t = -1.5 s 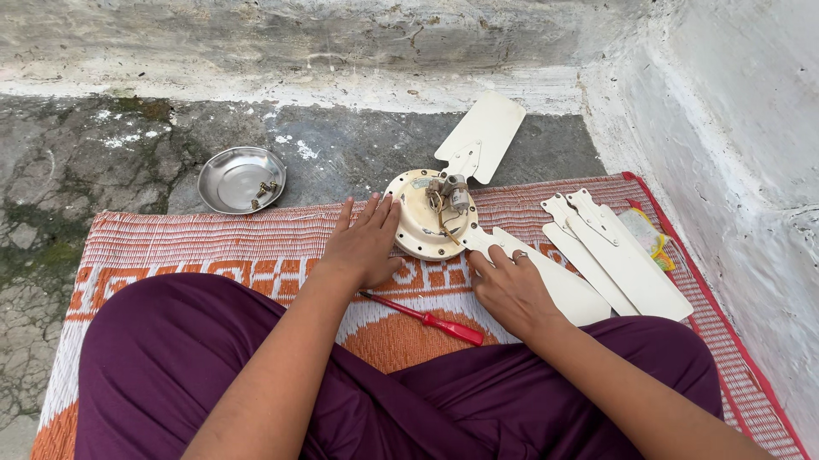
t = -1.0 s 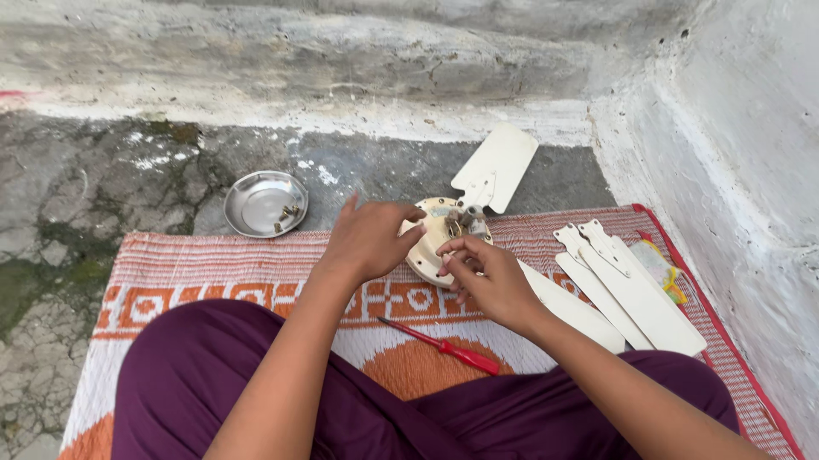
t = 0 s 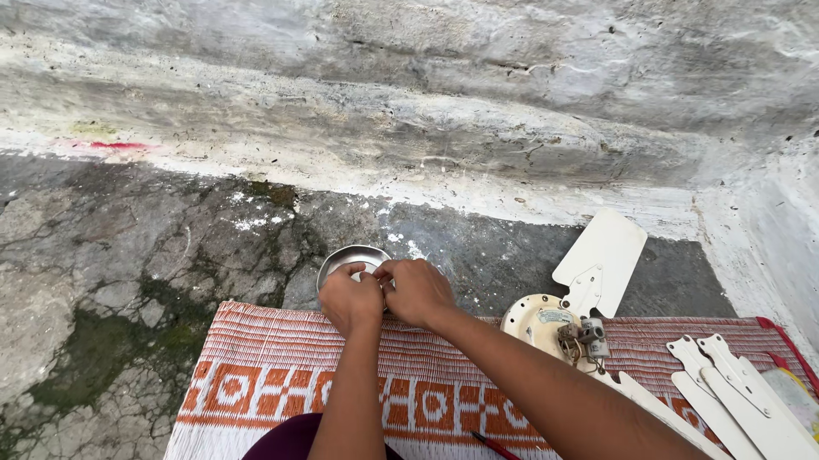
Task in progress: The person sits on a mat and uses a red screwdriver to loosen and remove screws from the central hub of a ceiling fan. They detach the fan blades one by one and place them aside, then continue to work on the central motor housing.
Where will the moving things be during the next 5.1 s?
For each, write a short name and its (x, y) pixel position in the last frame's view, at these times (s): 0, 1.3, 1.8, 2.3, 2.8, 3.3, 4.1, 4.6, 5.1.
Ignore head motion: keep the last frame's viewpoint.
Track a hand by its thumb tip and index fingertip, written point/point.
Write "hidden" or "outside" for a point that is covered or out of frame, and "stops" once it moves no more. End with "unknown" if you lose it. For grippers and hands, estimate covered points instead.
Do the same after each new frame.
red screwdriver: (496, 447) (511, 459) (511, 435) (679, 371) (656, 343) (652, 345) (652, 346) (634, 333) (637, 333)
left hand: (364, 277)/(361, 271) (575, 440)/(593, 436) (598, 402)/(620, 399) (581, 366)/(591, 331) (561, 358)/(541, 323) (559, 362)/(541, 324) stops
right hand: (390, 289)/(379, 279) outside outside (787, 360)/(769, 389) (758, 349)/(749, 367) (738, 350)/(734, 374) (724, 380)/(711, 370) (744, 364)/(683, 354) (728, 378)/(689, 360)

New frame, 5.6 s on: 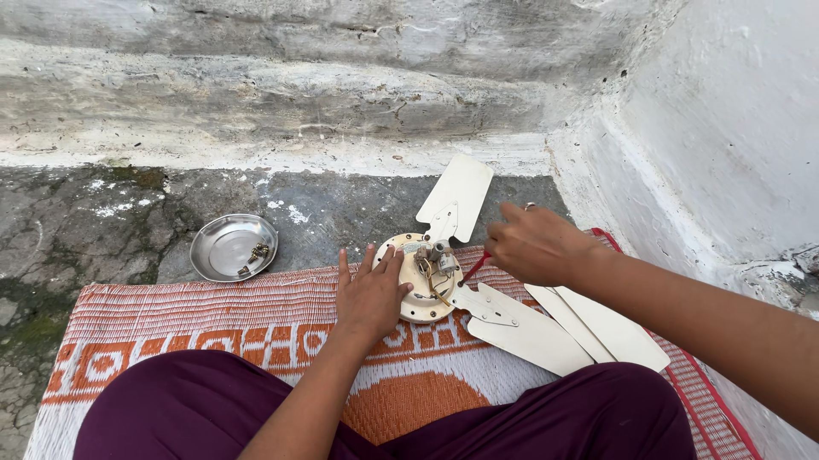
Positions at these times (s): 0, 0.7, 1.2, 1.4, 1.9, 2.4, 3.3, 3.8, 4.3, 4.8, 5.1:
red screwdriver: (481, 262) (475, 255) (493, 260) (496, 264) (490, 259) (493, 269) (481, 273) (487, 268) (497, 271) (483, 271) (493, 268)
right hand: (505, 251)/(515, 249) (490, 260)/(497, 265) (524, 240)/(494, 230) (524, 246)/(506, 242) (507, 251)/(513, 247) (517, 262)/(534, 260) (501, 266)/(481, 241) (513, 253)/(526, 258) (522, 250)/(536, 248) (521, 251)/(512, 249) (532, 260)/(532, 255)

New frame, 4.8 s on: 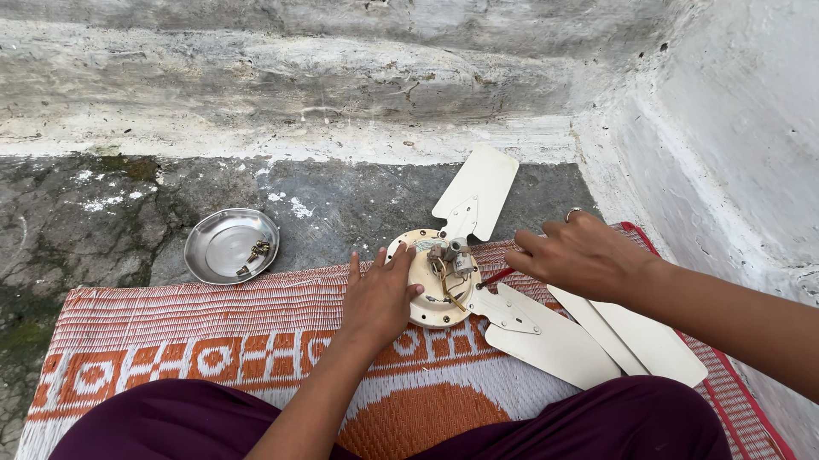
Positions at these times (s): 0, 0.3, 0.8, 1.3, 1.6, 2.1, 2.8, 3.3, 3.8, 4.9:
red screwdriver: (502, 273) (512, 271) (515, 266) (527, 269) (511, 267) (522, 266) (508, 270) (493, 278) (531, 266) (526, 258)
right hand: (544, 252)/(533, 251) (555, 263)/(555, 258) (552, 248)/(534, 255) (536, 262)/(563, 266) (540, 247)/(531, 249) (533, 265)/(554, 263) (518, 287)/(537, 262) (527, 266)/(532, 265) (544, 281)/(561, 266) (523, 263)/(537, 246)

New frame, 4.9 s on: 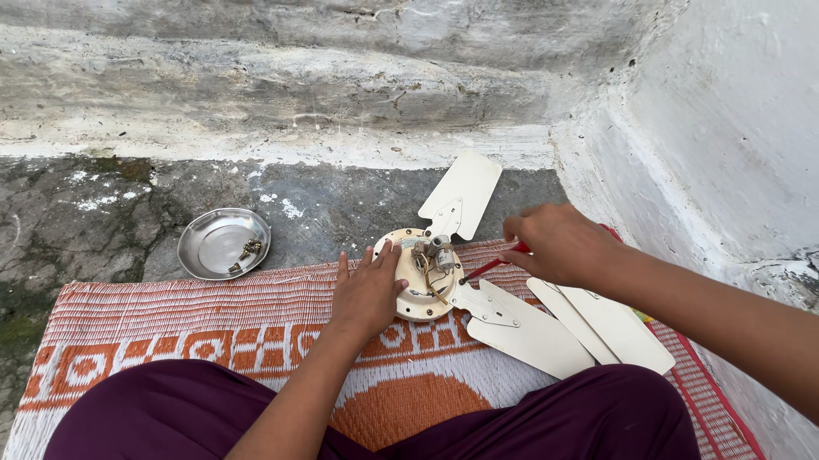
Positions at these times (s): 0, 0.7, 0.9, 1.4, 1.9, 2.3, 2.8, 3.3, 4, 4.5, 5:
red screwdriver: (508, 256) (496, 269) (494, 270) (513, 270) (512, 273) (505, 283) (509, 283) (525, 284) (523, 274) (525, 279) (523, 281)
right hand: (506, 260)/(518, 245) (498, 274)/(521, 261) (503, 268)/(524, 261) (522, 282)/(534, 268) (516, 282)/(525, 265) (517, 287)/(544, 282) (517, 287)/(540, 281) (529, 295)/(542, 283) (533, 286)/(536, 270) (534, 289)/(534, 272) (535, 285)/(537, 266)

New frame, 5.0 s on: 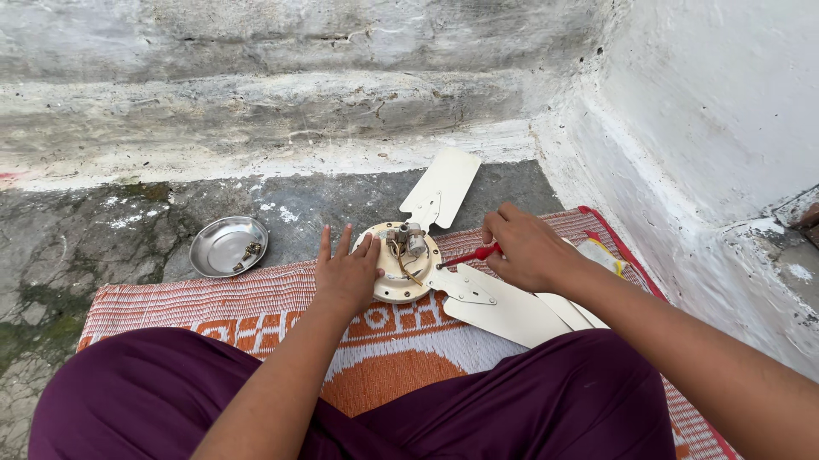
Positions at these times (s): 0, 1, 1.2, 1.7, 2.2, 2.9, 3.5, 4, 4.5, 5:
left hand: (380, 269)/(377, 238) (372, 295)/(376, 241) stops
right hand: (493, 256)/(494, 238) (491, 257)/(497, 252) (495, 256)/(486, 243) (494, 248)/(486, 238) (494, 263)/(489, 243) (487, 269)/(502, 253) (488, 267)/(491, 248) (479, 272)/(504, 258) (481, 266)/(497, 258) (491, 274)/(497, 255)

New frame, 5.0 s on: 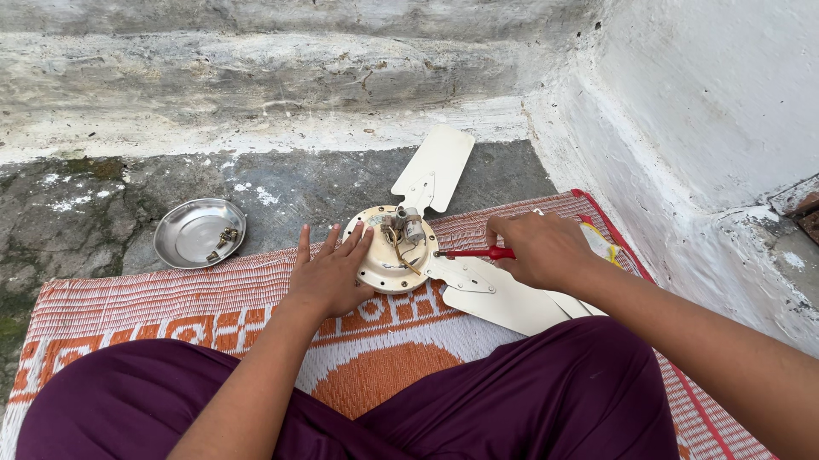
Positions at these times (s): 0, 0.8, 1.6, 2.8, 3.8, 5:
red screwdriver: (493, 252) (494, 253) (492, 247) (390, 335) stops
white fan blade: (499, 295) (499, 295) (499, 295) (499, 295) (499, 295) (484, 278)
left hand: (372, 293)/(370, 231) (372, 292)/(371, 231) (370, 293)/(370, 231) (338, 292)/(341, 238) (345, 289)/(357, 234) (350, 289)/(359, 230)
right hand: (499, 265)/(503, 245) (503, 263)/(502, 245) (505, 263)/(498, 242) (403, 333)/(400, 319) (438, 252)/(431, 254) (486, 310)/(470, 254)

